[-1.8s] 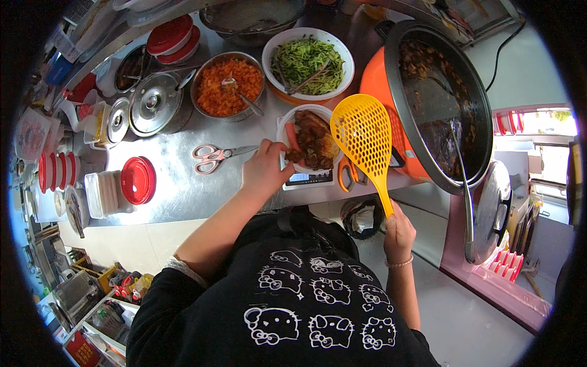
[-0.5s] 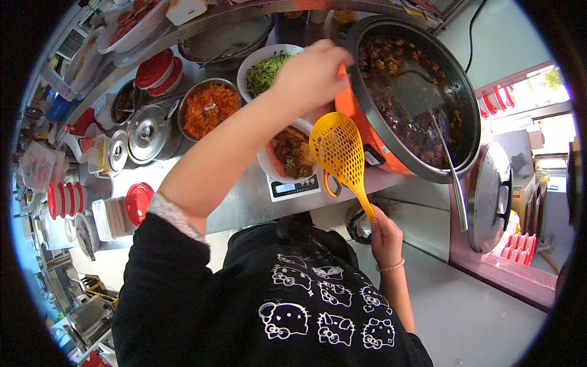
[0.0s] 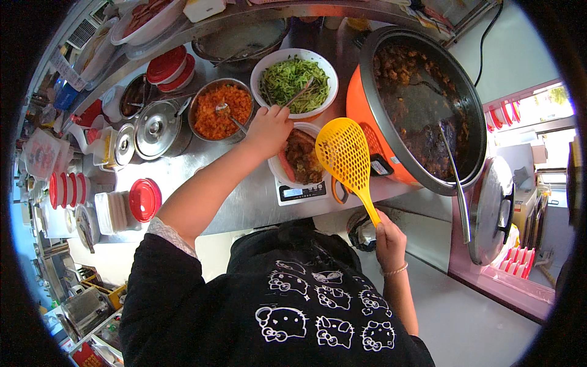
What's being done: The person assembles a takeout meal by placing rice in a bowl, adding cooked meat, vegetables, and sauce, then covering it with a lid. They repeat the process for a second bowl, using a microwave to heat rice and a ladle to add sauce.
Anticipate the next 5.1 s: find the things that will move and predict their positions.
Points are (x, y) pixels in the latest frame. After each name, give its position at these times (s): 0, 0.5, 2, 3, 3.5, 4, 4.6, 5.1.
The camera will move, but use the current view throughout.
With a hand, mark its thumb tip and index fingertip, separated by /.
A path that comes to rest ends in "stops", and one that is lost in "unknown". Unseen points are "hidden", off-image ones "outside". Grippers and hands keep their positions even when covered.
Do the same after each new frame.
yellow slotted spoon: (348, 165) (348, 170) (353, 166) (352, 164) (343, 160) (444, 125) (414, 134) (414, 134)
left hand: (283, 142)/(286, 128) (364, 102)/(363, 82) (308, 181)/(313, 169) (293, 169)/(298, 158) (291, 177)/(300, 161) (251, 177)/(256, 166) (238, 187)/(241, 177) (207, 205)/(209, 194)
right hand: (379, 224)/(377, 213) (377, 229)/(376, 217) (380, 223)/(379, 212) (380, 223)/(378, 211) (376, 221)/(374, 207) (456, 199)/(458, 184) (381, 150)/(380, 132) (292, 99)/(284, 87)

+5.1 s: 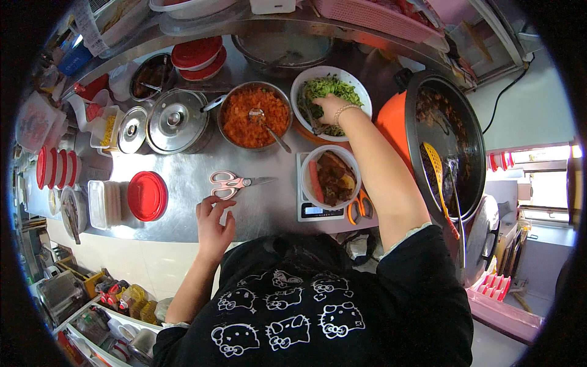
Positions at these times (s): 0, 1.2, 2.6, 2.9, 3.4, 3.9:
handful of shredded cucumber: hidden (336, 138) (340, 156) (336, 160) stops
left hand: (229, 214)/(232, 204) (240, 207)/(245, 198) (320, 179)/(327, 163) (322, 177)/(327, 164) (297, 187)/(304, 180) (318, 172)/(329, 150)
right hand: (323, 117)/(315, 102) (341, 137)/(342, 131) (359, 164)/(348, 157) (364, 173)/(357, 168) (352, 166)/(338, 157) (358, 165)/(347, 157)

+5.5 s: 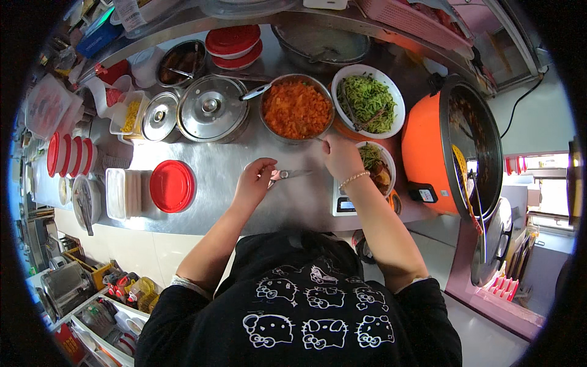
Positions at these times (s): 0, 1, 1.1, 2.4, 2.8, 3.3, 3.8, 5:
small metal spoon: (314, 137) (323, 133) (337, 135) (369, 200) (372, 196) (318, 131) (325, 132) (371, 199)
left hand: (270, 167)/(274, 163) (273, 167)/(275, 163) (272, 167)/(275, 163) (293, 183)/(296, 176) (290, 183)/(293, 177) (277, 182)/(280, 178) (270, 183)/(275, 176) (284, 182)/(288, 177)
right hand: (327, 144)/(329, 145) (335, 139)/(330, 144) (353, 149)/(346, 153) (371, 221)/(374, 217) (377, 218)/(379, 214) (324, 140)/(328, 138) (336, 139)/(334, 143) (373, 221)/(375, 216)

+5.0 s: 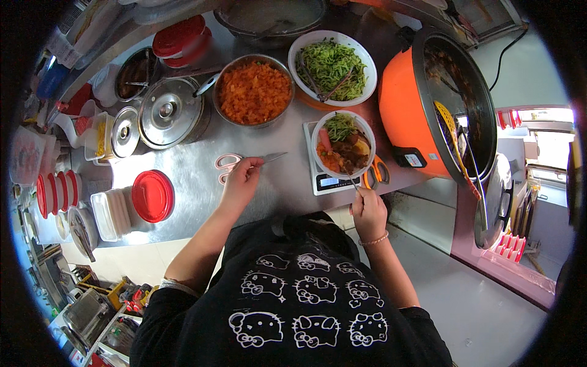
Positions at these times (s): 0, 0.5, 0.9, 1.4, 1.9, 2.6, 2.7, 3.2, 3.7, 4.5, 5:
yellow slotted spoon: (453, 136) (453, 136) (453, 136) (453, 136) (453, 136) (453, 136) (453, 136) (453, 136) (453, 136) (482, 129) (435, 100)
long steel ladle: (477, 174) (477, 174) (477, 174) (477, 174) (477, 174) (477, 174) (477, 174) (477, 174) (472, 169) (497, 168) (503, 175)
small metal spoon: (349, 174) (346, 178) (338, 163) (337, 156) (257, 100) (249, 105) stops
left hand: (256, 170)/(260, 163) (253, 171)/(257, 164) (252, 174)/(255, 165) (253, 174)/(257, 168) (245, 179)/(249, 169) unknown
right hand: (357, 196)/(358, 191) (359, 198)/(360, 195) (352, 187)/(353, 181) (354, 178)/(355, 171) (279, 105)/(274, 113) (339, 143)/(340, 154) (371, 143)/(367, 155) (492, 220)/(504, 208) (468, 203)/(479, 194) (502, 173)/(502, 172) (504, 212)/(507, 208)

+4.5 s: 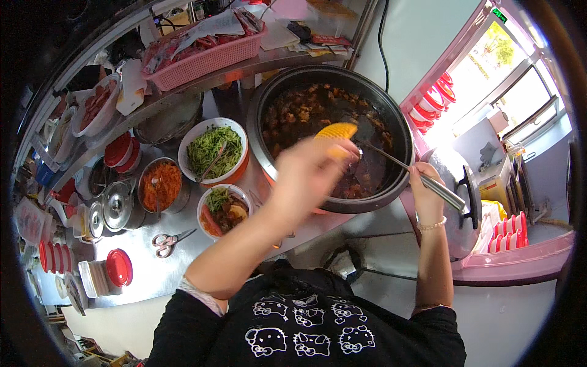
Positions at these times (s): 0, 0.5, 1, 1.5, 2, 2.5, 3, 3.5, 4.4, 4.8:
yellow slotted spoon: (334, 139) (289, 140) (293, 142) (291, 141) (285, 138) stops
white takeout bowl of food: (227, 212) (227, 212) (227, 212) (227, 212) (227, 212) (229, 213) (242, 211) (252, 202) stops
long steel ladle: (405, 167) (400, 172) (378, 195) (378, 189) (380, 181) (382, 180) (386, 185) (381, 197) (373, 196) (348, 209)
left hand: (339, 167)/(343, 153) (232, 131)/(236, 132) (248, 132)/(252, 138) (248, 132)/(251, 139) (192, 199)/(187, 192) (213, 235)/(214, 236) (218, 230)/(218, 231) (221, 218)/(220, 222) stops
right hand: (411, 169)/(412, 169) (423, 215)/(424, 208) (411, 219)/(406, 217) (416, 210)/(410, 209) (429, 197)/(420, 199) (438, 192)/(428, 194) (455, 203)/(444, 205) (464, 217)/(452, 221) (472, 222)/(459, 225) (464, 236)/(450, 241)

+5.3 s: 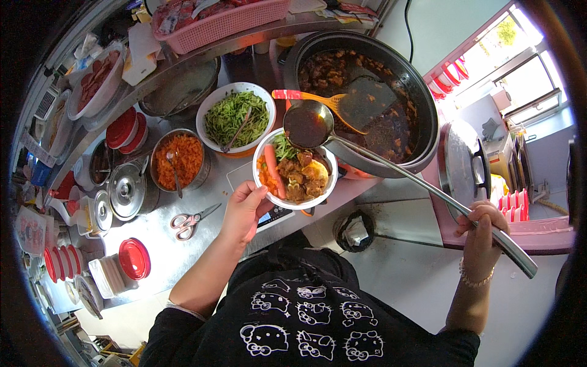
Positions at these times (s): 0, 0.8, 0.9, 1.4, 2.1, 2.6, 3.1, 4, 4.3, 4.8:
white takeout bowl of food: (295, 168) (281, 161) (279, 160) (269, 160) (255, 159) (255, 164) (201, 249) (122, 272) stops
long steel ladle: (406, 173) (392, 189) (391, 189) (393, 177) (376, 193) (415, 134) (403, 114) hidden hidden hidden
red plastic lid: (134, 258) (134, 258) (134, 258) (134, 258) (134, 258) (134, 258) (134, 258) (134, 258) (134, 258) (164, 258)
left hand: (262, 187)/(261, 192) (253, 182)/(253, 187) (252, 181)/(252, 187) (243, 183)/(242, 186) (232, 184)/(231, 189) (237, 191)/(236, 195) (213, 259)/(212, 261) (159, 277)/(152, 274) (145, 281)/(140, 276) (160, 286)/(160, 282)
right hand: (485, 210)/(473, 217) (488, 248)/(480, 250) (490, 254)/(481, 253) (472, 250)/(466, 242) (438, 297)/(451, 284) (491, 196)/(491, 195) (433, 163)/(431, 154) (260, 238)/(259, 234) (190, 238)/(187, 238) (168, 250)/(170, 245)

